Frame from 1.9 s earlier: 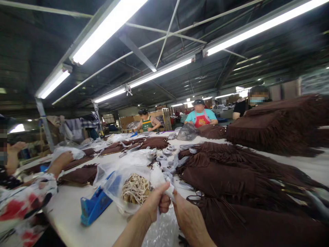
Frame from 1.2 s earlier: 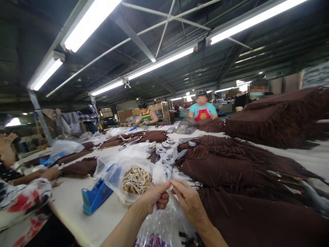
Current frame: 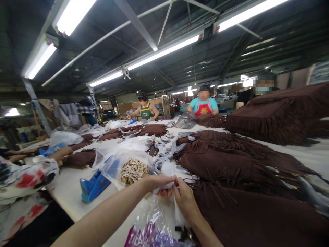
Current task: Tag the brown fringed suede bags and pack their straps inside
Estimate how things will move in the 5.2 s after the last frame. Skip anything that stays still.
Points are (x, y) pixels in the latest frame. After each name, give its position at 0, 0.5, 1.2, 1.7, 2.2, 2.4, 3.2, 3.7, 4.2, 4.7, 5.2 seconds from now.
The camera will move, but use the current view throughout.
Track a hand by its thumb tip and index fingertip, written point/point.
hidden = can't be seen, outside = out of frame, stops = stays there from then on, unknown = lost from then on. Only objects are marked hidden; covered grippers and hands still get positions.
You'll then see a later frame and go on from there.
bundle of white plastic tag fasteners: (172, 183) (172, 184) (176, 184) (177, 184) (177, 186) (178, 186) (177, 187) stops
small clear plastic bag: (153, 218) (154, 213) (163, 214) (162, 214) (164, 217) (164, 218) (163, 218) (163, 218) stops
left hand: (178, 179)/(172, 190) (171, 184)/(169, 185) (173, 177)/(170, 179) (172, 178)/(168, 182) (178, 184)/(180, 186) (177, 185)/(180, 189) (175, 184)/(173, 190) (173, 185)/(171, 189) (174, 183)/(172, 189) (175, 186)/(179, 184) (175, 183)/(178, 187)
right hand: (175, 185)/(173, 189) (174, 185)/(175, 190) (178, 183)/(179, 189) (181, 181)/(180, 187) (181, 183)/(180, 185) (182, 183)/(181, 185) (181, 182)/(182, 184) (180, 181)/(181, 185) (178, 181)/(178, 187) (177, 182)/(178, 188) (181, 181)/(182, 186)

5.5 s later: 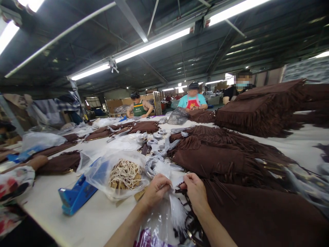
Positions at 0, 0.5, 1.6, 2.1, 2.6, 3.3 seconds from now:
bundle of white plastic tag fasteners: (171, 190) (171, 190) (163, 178) (162, 176) (145, 161) (176, 183)
small clear plastic bag: (156, 222) (157, 223) (159, 231) (159, 226) (131, 237) outside
single thin plastic tag fastener: (179, 185) (177, 174) (212, 196) (220, 200) hidden hidden
left hand: (170, 187)/(173, 190) (170, 188)/(175, 192) (169, 183)/(167, 185) (170, 188)/(168, 190) (153, 176)/(154, 178) (170, 203)/(170, 206)
right hand: (184, 176)/(185, 179) (180, 167)/(182, 173) (221, 187)/(218, 183) (229, 210)/(225, 205) unknown

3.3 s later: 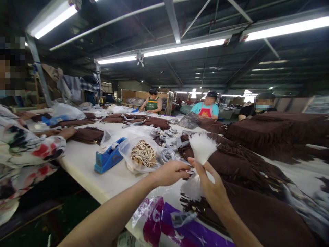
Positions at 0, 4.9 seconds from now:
small clear plastic bag: (148, 208) outside
left hand: (191, 177)/(189, 179) outside/(176, 237)

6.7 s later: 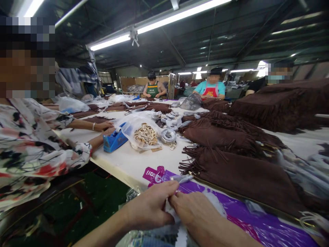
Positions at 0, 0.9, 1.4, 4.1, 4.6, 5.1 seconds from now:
bundle of white plastic tag fasteners: (198, 209) (189, 185) (171, 168) (140, 151) (139, 149) (138, 148)
small clear plastic bag: (170, 232) (159, 196) (161, 184) (132, 148) (143, 144) (136, 146)
left hand: (170, 222)/(186, 195) (165, 184)/(169, 161) (170, 172)/(175, 156) (156, 154)/(155, 147) unknown
right hand: (184, 214)/(173, 206) (175, 161)/(166, 164) (173, 151)/(171, 153) (158, 150)/(154, 153) (156, 151)/(155, 151) (158, 151)/(160, 154)

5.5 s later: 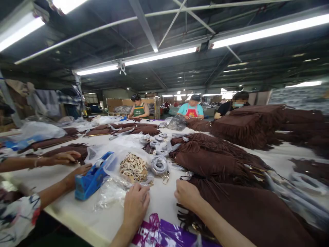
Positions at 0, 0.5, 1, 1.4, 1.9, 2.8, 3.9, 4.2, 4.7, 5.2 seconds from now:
bundle of white plastic tag fasteners: (116, 193) (126, 196) (126, 196) hidden hidden hidden hidden hidden hidden hidden
small clear plastic bag: (114, 193) (122, 198) stops
coiled wrapped strap with gold clasps: (159, 165) (159, 165) (159, 165) (160, 163) (191, 198) outside hidden hidden hidden outside
brown fringed suede bag: (244, 216) (244, 216) (244, 216) (244, 216) (244, 216) (244, 216) (244, 216) (244, 210) (252, 217) (249, 218)
left hand: (146, 193)/(149, 191) (176, 201)/(175, 191) (219, 224)/(218, 236) (169, 174)/(171, 173) (190, 167)/(188, 176) (231, 204)/(234, 211) (236, 245)/(235, 236) (227, 215)/(226, 222) (228, 196)/(227, 206) (219, 192)/(220, 199)
right hand: (178, 190)/(177, 191) (215, 212)/(219, 221) unknown

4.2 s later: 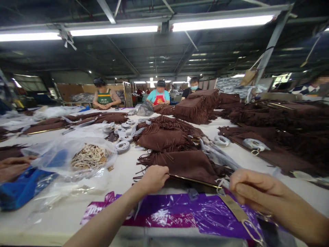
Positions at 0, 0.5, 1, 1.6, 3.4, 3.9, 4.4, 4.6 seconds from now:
coiled wrapped strap with gold clasps: (267, 233) (238, 232) (222, 232) (230, 225) (226, 222) (222, 216) (204, 190) (203, 189)
brown fringed suede bag: (182, 168) (185, 171) (184, 172) (175, 171) (176, 174) (175, 173) (171, 170) (171, 170)
left hand: (167, 175)/(167, 180) (168, 161)/(166, 169) (163, 160)/(164, 165) (194, 179)/(201, 176) (193, 173)/(201, 170) (194, 176)/(202, 170) (197, 164)/(199, 168) (200, 170)/(202, 169)
right hand: (231, 183)/(234, 197) (188, 201)/(186, 208) (198, 190)/(202, 199) (208, 182)/(212, 191) (211, 179)/(206, 179) (203, 178)/(199, 178) (203, 150)/(202, 153) (198, 147)/(194, 151)

